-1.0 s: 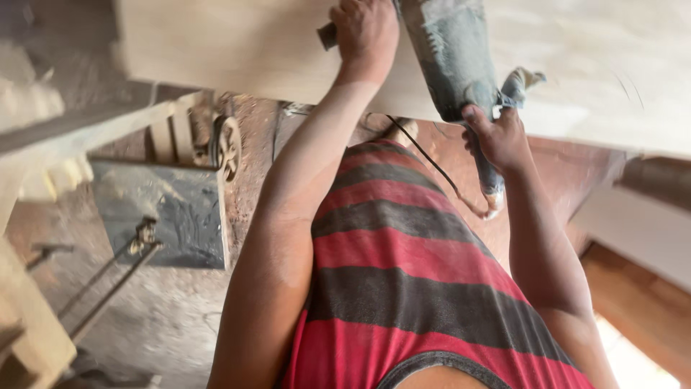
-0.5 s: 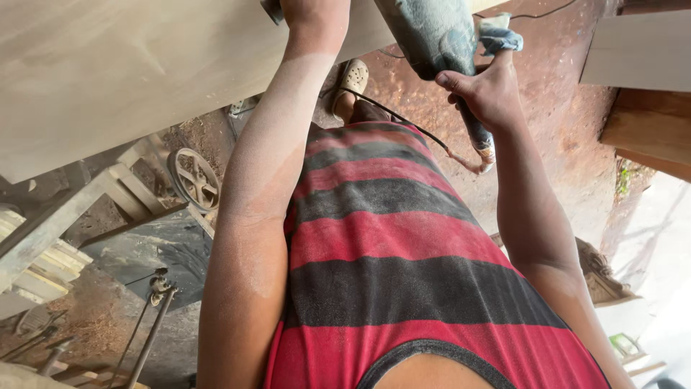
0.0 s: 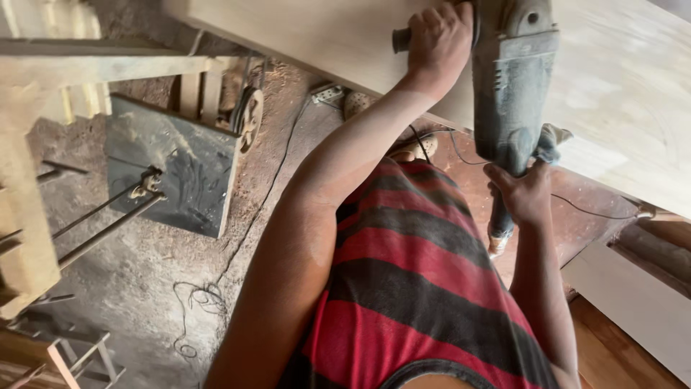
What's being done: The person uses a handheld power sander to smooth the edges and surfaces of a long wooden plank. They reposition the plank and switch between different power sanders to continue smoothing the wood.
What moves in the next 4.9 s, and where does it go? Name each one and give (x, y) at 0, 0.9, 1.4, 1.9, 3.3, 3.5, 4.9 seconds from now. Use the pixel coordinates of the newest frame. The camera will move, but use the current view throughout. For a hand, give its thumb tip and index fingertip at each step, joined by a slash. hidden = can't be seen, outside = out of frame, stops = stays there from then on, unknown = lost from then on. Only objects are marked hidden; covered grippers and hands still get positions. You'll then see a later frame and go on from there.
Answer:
gray-green handheld power sander: (513, 92) (281, 17) (329, 21) (310, 34) (467, 129) (389, 86) (229, 23)
right hand: (490, 159)/(512, 152) (310, 75)/(338, 41) (340, 97)/(372, 101) (315, 90)/(357, 76) (451, 186)/(460, 188) (396, 153)/(407, 152) (256, 70)/(283, 65)

